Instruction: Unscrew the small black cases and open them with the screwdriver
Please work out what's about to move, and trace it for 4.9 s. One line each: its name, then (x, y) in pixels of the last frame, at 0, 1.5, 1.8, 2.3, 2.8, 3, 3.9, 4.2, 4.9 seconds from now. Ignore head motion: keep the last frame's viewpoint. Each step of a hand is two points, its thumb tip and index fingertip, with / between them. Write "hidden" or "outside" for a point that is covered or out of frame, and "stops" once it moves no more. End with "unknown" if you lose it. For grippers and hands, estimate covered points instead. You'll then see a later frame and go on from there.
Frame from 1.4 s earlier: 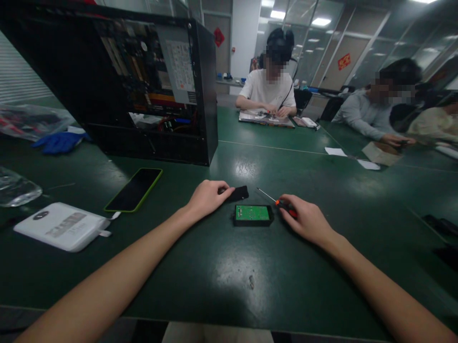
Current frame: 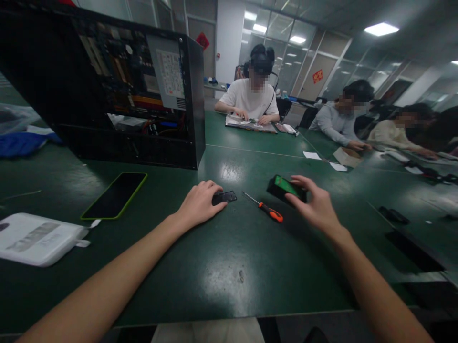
small black case with green circuit board: (286, 190) (375, 214) stops
black case lid: (224, 197) (243, 230) (255, 207) (385, 197) (373, 207) (373, 207) (374, 209) stops
left hand: (225, 201)/(222, 194) (239, 221)/(246, 218) (238, 214)/(244, 202) (203, 190)/(206, 181) (167, 178)/(167, 174) (162, 177)/(163, 174) stops
right hand: (288, 196)/(292, 179) (245, 217)/(232, 227) (265, 210)/(253, 206) (380, 200)/(383, 197) (376, 206)/(379, 207) (374, 208)/(375, 208) unknown

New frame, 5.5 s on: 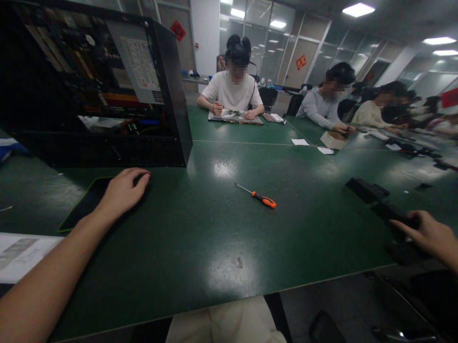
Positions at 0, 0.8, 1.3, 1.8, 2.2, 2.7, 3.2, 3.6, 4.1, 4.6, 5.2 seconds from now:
orange and black screwdriver: (260, 198) (260, 196) (259, 194) (261, 189) (276, 182) (266, 177) (252, 180) (252, 177) (252, 178) (252, 179) (243, 187)
small black case with green circuit board: (395, 218) (235, 201) (235, 209) (237, 213) stops
black case lid: (396, 213) (236, 197) (235, 204) (237, 209) stops
left hand: (150, 176)/(150, 174) (234, 212)/(237, 189) (233, 213)/(235, 202) (244, 216)/(244, 205) (244, 215)/(246, 205) (245, 216)/(246, 205) (245, 217)/(245, 205) (244, 216)/(245, 205) (244, 216)/(245, 204) (244, 217)/(244, 205) (236, 222)/(237, 206)
right hand: (394, 221)/(409, 221) (241, 212)/(244, 201) (258, 201)/(259, 197) (261, 192)/(257, 190) (274, 177)/(278, 165) (261, 172)/(265, 166) (252, 175)/(251, 179) (249, 175)/(234, 174) (250, 179)/(240, 179) (249, 178)/(242, 178) (239, 182)/(240, 188)

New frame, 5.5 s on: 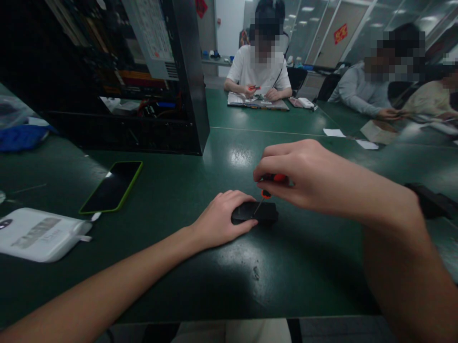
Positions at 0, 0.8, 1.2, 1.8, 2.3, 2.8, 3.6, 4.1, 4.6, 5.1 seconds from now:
orange and black screwdriver: (268, 189) (266, 194) (268, 196) (268, 194) (267, 192) (272, 189) (317, 202) (293, 207) (298, 213) (306, 246)
small black case with green circuit board: (255, 216) (255, 217) (255, 216) (255, 216) (255, 216) (254, 217) (252, 222) stops
black case lid: (255, 211) (255, 211) (255, 211) (255, 211) (255, 210) (254, 211) (252, 216) stops
left hand: (255, 223)/(256, 204) (255, 222)/(255, 205) (255, 221)/(256, 204) (255, 221)/(255, 204) (256, 222)/(256, 204) (255, 222)/(256, 205) (259, 227)/(262, 210) stops
right hand: (264, 183)/(264, 190) (271, 193)/(256, 200) (270, 190)/(255, 198) (270, 194)/(250, 197) (268, 193)/(251, 197) (274, 191)/(264, 190) (311, 207)/(306, 209) (286, 205)/(303, 202) (288, 208)/(312, 209) (317, 261)/(287, 235)

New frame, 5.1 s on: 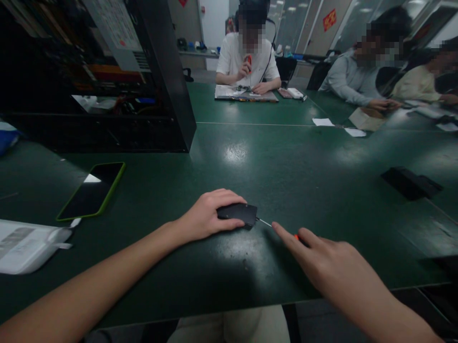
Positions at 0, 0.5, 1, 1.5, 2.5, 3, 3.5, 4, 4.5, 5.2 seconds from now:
orange and black screwdriver: (292, 236) (288, 228) (289, 234) (274, 238) (273, 219) (267, 212) (264, 214) (266, 211) (264, 204) (258, 205)
small black case with green circuit board: (237, 219) (235, 216) (236, 216) (237, 216) (240, 221) (243, 227) (239, 226) (242, 225) stops
left hand: (244, 224)/(248, 207) (243, 221)/(246, 205) (242, 221)/(246, 205) (244, 223)/(246, 205) (244, 230)/(249, 210) (246, 241)/(251, 215) (231, 238)/(241, 212) (227, 230)/(238, 207) stops
right hand: (303, 249)/(273, 227) (300, 237)/(277, 224) (298, 247)/(276, 231) (279, 250)/(263, 229) (276, 228)/(264, 214) (264, 214)/(256, 212) (260, 218)/(250, 215) (269, 216)/(256, 213) (271, 210)/(258, 204) (261, 209)/(245, 205)

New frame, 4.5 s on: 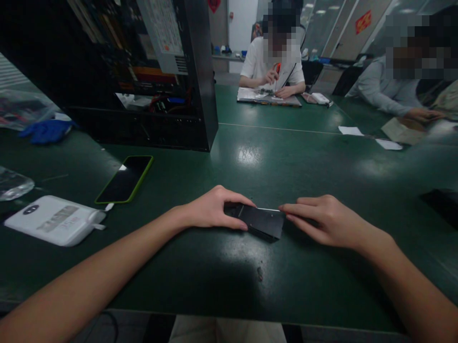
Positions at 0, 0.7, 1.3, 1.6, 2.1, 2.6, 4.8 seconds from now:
orange and black screwdriver: (285, 212) (278, 212) (283, 212) (282, 215) (292, 200) (281, 198) (276, 217)
small black case with green circuit board: (258, 227) (259, 228) (259, 228) (258, 229) (258, 223) (258, 223) outside
black case lid: (258, 219) (259, 220) (259, 221) (259, 221) (243, 189) (242, 196) (235, 198)
left hand: (247, 232)/(258, 209) (248, 233)/(258, 208) (250, 234)/(260, 211) (249, 232)/(258, 209) (238, 182)/(238, 189) (236, 189)/(239, 190) (235, 190)/(236, 192)
right hand: (292, 219)/(278, 211) (280, 217)/(264, 210) (288, 218)/(273, 213) (286, 220)/(272, 216) (291, 205)/(281, 198) (281, 205)/(273, 198) outside

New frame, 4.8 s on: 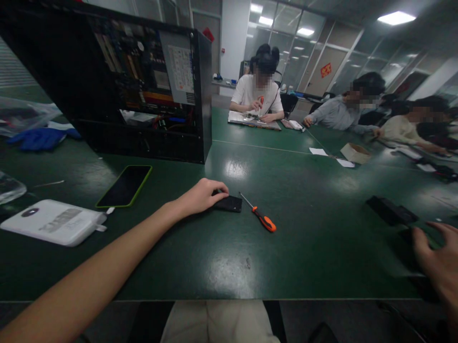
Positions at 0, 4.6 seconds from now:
small black case with green circuit board: (411, 245) (390, 227)
black case lid: (228, 203) (391, 222)
left hand: (228, 195)/(229, 198) (234, 204)/(243, 197)

